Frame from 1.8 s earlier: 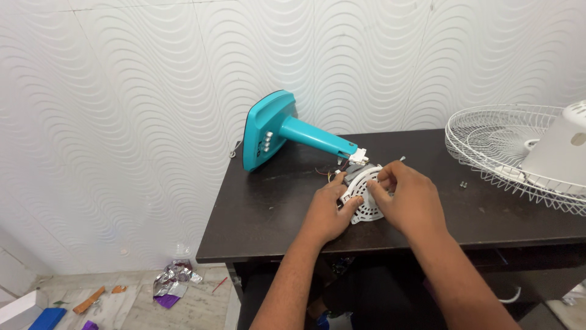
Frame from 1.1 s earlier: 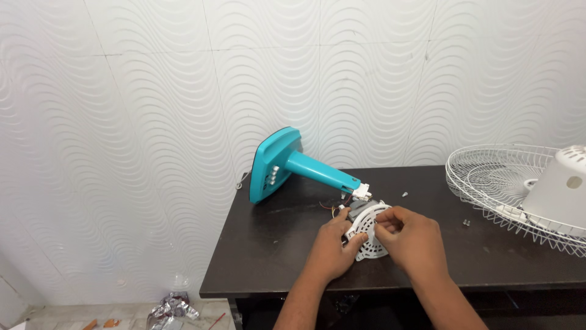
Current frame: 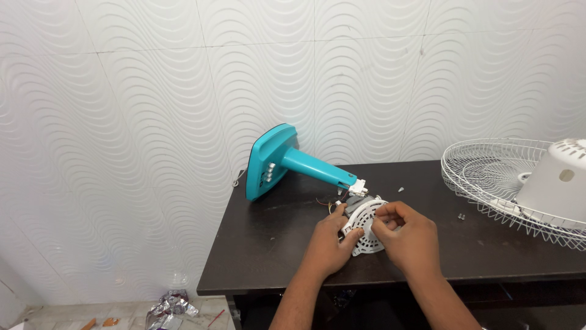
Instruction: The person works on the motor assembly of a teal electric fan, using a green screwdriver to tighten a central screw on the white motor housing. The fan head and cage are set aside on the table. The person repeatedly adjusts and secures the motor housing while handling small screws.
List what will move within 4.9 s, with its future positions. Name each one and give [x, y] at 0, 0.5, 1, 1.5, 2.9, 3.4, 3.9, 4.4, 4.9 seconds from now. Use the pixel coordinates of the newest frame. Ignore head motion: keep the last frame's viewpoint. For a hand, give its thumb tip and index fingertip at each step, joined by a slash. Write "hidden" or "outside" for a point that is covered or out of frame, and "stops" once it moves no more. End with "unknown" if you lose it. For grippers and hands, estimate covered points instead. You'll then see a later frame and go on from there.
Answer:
left hand: [361, 232]/[355, 227] [360, 232]/[353, 225] [359, 232]/[353, 227] [359, 235]/[353, 230] [361, 235]/[352, 230] [359, 234]/[352, 225] [357, 231]/[348, 224] [355, 231]/[349, 222] [353, 232]/[347, 217]
right hand: [375, 223]/[378, 215] [392, 210]/[392, 205] [371, 223]/[374, 218] [371, 222]/[374, 218] [370, 219]/[380, 218] [371, 217]/[374, 199] outside outside outside

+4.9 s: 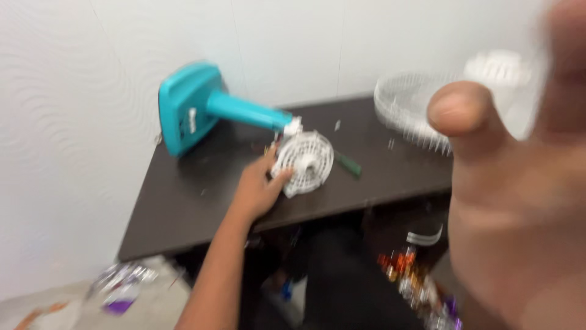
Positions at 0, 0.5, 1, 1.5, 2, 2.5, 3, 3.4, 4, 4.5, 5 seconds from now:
white fan motor housing: [304, 162] [311, 158] [307, 153] [307, 157] [304, 156] [305, 158] [306, 158] [317, 155] [322, 158] stops
green screwdriver: [347, 164] [347, 164] [347, 164] [347, 164] [347, 164] [347, 164] [348, 158] [364, 158] [339, 169] [349, 164] [344, 155]
left hand: [292, 170]/[286, 157] [299, 167]/[287, 148] [294, 164]/[290, 158] [295, 166]/[288, 162] [291, 165]/[286, 163] [291, 167]/[279, 148] [302, 166]/[274, 142] [311, 133]/[291, 124] [315, 143]/[302, 133] [317, 149]/[300, 137] [317, 148]/[302, 136]

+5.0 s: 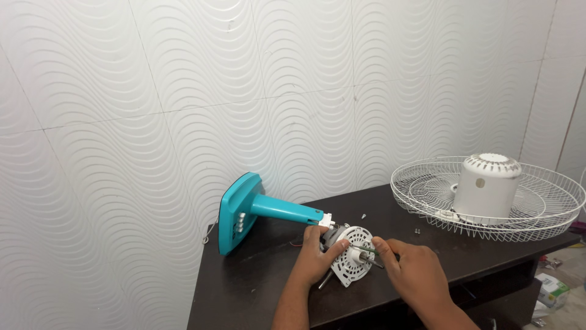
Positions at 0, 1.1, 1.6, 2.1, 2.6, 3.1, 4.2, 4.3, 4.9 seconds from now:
left hand: [346, 243]/[328, 231] [350, 257]/[325, 221] [349, 258]/[324, 225] [350, 259]/[324, 226] [351, 261]/[325, 226] [352, 260]/[326, 224] [353, 266]/[339, 224] stops
right hand: [374, 241]/[383, 262] [375, 256]/[386, 239] [371, 248]/[376, 243] [386, 240]/[383, 245] [375, 248]/[386, 252] [374, 250]/[385, 251] [373, 249]/[375, 250] [368, 258]/[378, 243] [370, 242]/[377, 244]

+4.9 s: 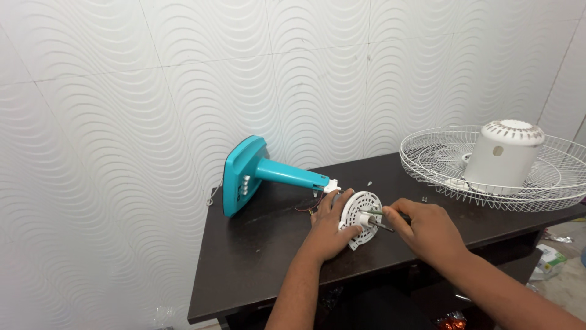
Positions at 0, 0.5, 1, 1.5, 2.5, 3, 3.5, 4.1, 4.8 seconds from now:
white fan motor housing: [360, 217] [357, 215] [358, 213] [356, 213] [353, 212] [352, 212] [347, 217] stops
green screwdriver: [381, 214] [377, 214] [387, 211] [371, 210] [366, 211] [375, 215] [359, 213] [369, 212] [362, 213]
left hand: [362, 233]/[351, 192] [364, 254]/[347, 194] [364, 244]/[348, 195] [362, 240]/[349, 195] [356, 239]/[343, 192] [359, 235]/[319, 188] [350, 240]/[315, 195] stops
right hand: [383, 213]/[389, 215] [381, 227]/[380, 213] [380, 216]/[389, 201] [376, 216]/[376, 208] [371, 211]/[374, 212] [377, 224]/[381, 212] [367, 225]/[363, 211] [364, 217]/[370, 204] [369, 225]/[363, 209]

